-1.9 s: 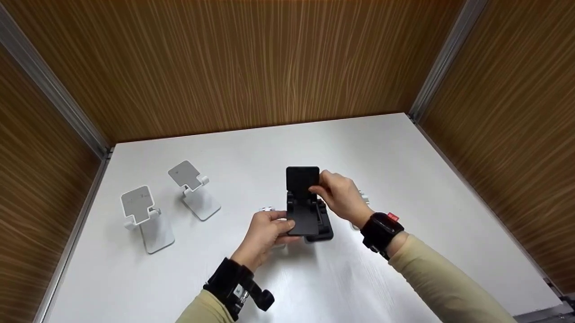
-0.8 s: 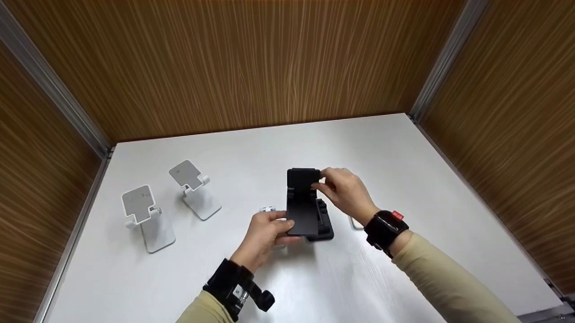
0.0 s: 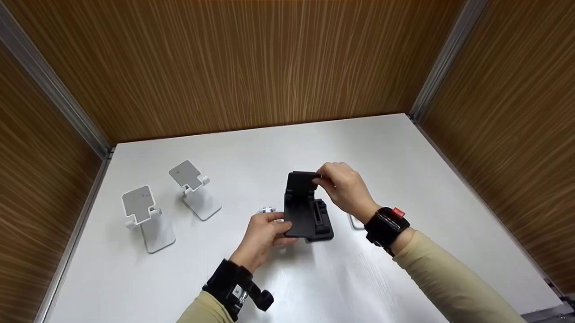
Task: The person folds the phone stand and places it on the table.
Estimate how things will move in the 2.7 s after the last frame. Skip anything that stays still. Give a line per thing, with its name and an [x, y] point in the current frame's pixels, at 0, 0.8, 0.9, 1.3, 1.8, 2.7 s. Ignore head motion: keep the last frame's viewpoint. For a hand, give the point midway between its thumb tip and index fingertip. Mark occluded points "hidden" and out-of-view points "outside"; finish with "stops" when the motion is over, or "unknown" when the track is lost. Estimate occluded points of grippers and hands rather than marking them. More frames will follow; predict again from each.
left hand: [296, 218] [293, 211] [292, 210] [287, 200] stops
right hand: [321, 178] [317, 194] [318, 196] [318, 199] [317, 202] [312, 207]

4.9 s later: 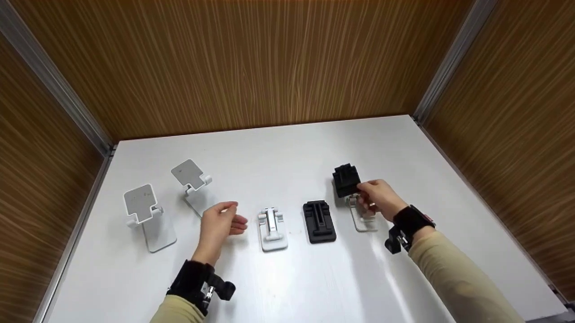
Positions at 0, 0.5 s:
left hand: [242, 203] [223, 207]

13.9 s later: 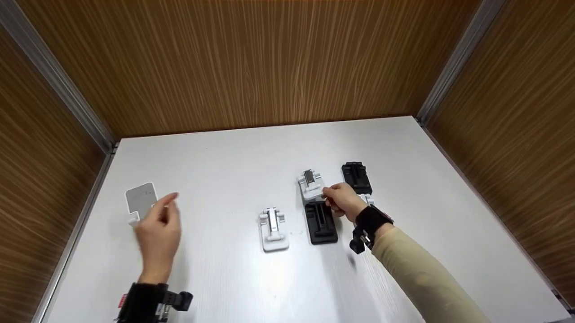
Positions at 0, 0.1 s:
left hand: [181, 196] [159, 197]

